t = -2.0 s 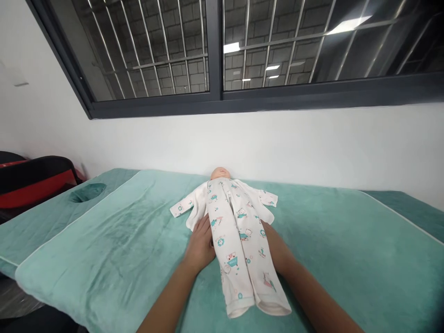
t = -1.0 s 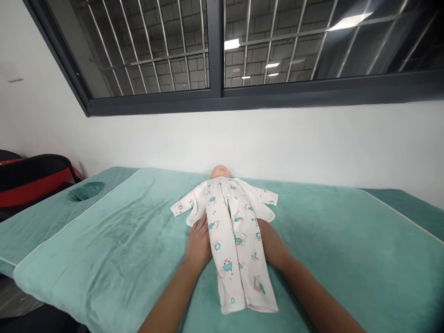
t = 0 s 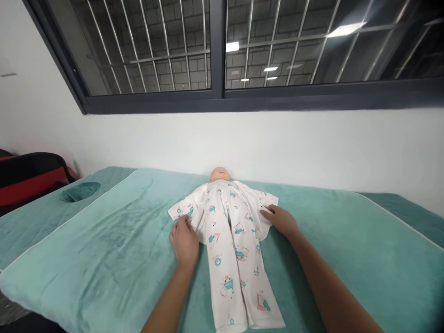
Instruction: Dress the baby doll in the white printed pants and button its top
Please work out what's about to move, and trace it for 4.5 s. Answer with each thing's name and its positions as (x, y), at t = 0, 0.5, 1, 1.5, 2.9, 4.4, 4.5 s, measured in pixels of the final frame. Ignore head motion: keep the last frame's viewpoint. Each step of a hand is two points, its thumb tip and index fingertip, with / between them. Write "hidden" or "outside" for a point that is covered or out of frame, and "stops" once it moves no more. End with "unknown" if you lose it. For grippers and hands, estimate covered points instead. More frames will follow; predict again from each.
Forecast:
white printed baby top: (225, 204) (223, 200) (223, 201) (225, 201) (226, 205) (227, 219) (227, 219)
left hand: (189, 222)/(190, 217) (193, 220)/(190, 217) (197, 221)/(194, 218) (209, 200)/(209, 197) (213, 193)/(209, 197) (165, 201)/(168, 198) (163, 200)/(166, 199)
right hand: (263, 210)/(269, 215) (234, 202)/(236, 208) (235, 213)/(249, 222) (239, 216)/(248, 228) (245, 204)/(248, 218) (309, 218)/(307, 216) (310, 215)/(309, 215)

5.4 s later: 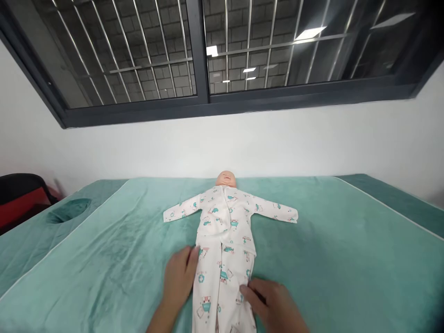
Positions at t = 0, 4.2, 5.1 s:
left hand: (195, 248)/(191, 264) (192, 242)/(195, 238) (224, 211)/(222, 215)
right hand: (242, 287)/(257, 310) (265, 282)/(251, 269) (232, 215)/(236, 216)

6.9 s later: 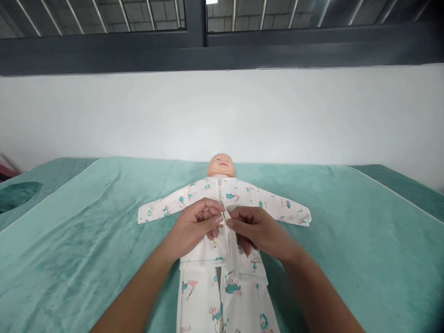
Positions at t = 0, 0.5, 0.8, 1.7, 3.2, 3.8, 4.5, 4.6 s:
right hand: (226, 220)/(236, 236) (225, 211)/(230, 225) (223, 213)/(228, 227) (224, 211)/(230, 228) (222, 224)/(225, 221) (225, 223)/(227, 220) (225, 217)/(226, 218) (224, 217)/(227, 219)

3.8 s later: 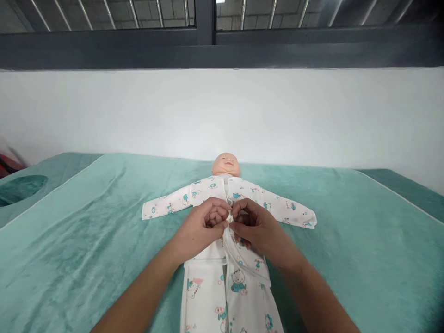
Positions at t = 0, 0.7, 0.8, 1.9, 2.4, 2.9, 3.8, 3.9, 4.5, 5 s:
left hand: (227, 223)/(231, 212) (226, 219)/(229, 214) (225, 219)/(231, 211) (218, 201)/(222, 195) (222, 201)/(222, 201) (234, 186)/(232, 187) (229, 191)/(228, 195) stops
right hand: (231, 222)/(233, 219) (232, 216)/(232, 216) (231, 216)/(233, 217) (236, 207)/(233, 203) (233, 204)/(237, 211) (237, 190)/(238, 197) (237, 189)/(235, 198) (237, 189)/(234, 198) (236, 191)/(233, 197) (232, 196)/(233, 193)

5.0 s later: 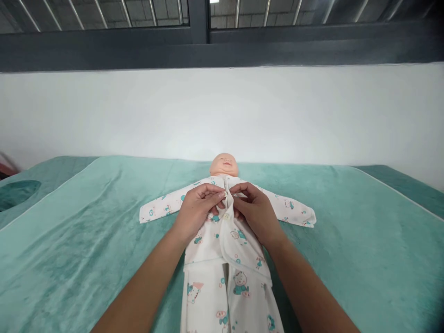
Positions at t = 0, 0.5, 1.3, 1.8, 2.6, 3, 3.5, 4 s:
left hand: (224, 193)/(225, 195) (226, 195)/(226, 197) (225, 197)/(226, 197) (225, 197)/(226, 196) (224, 198)/(225, 200) (214, 185)/(221, 179) (222, 178)/(223, 181) (226, 173)/(227, 174)
right hand: (230, 197)/(231, 195) (227, 201)/(229, 196) (228, 200)/(229, 195) (227, 201)/(229, 196) (230, 198)/(229, 194) (226, 185)/(228, 185) (232, 182)/(233, 188) (232, 172)/(231, 174)

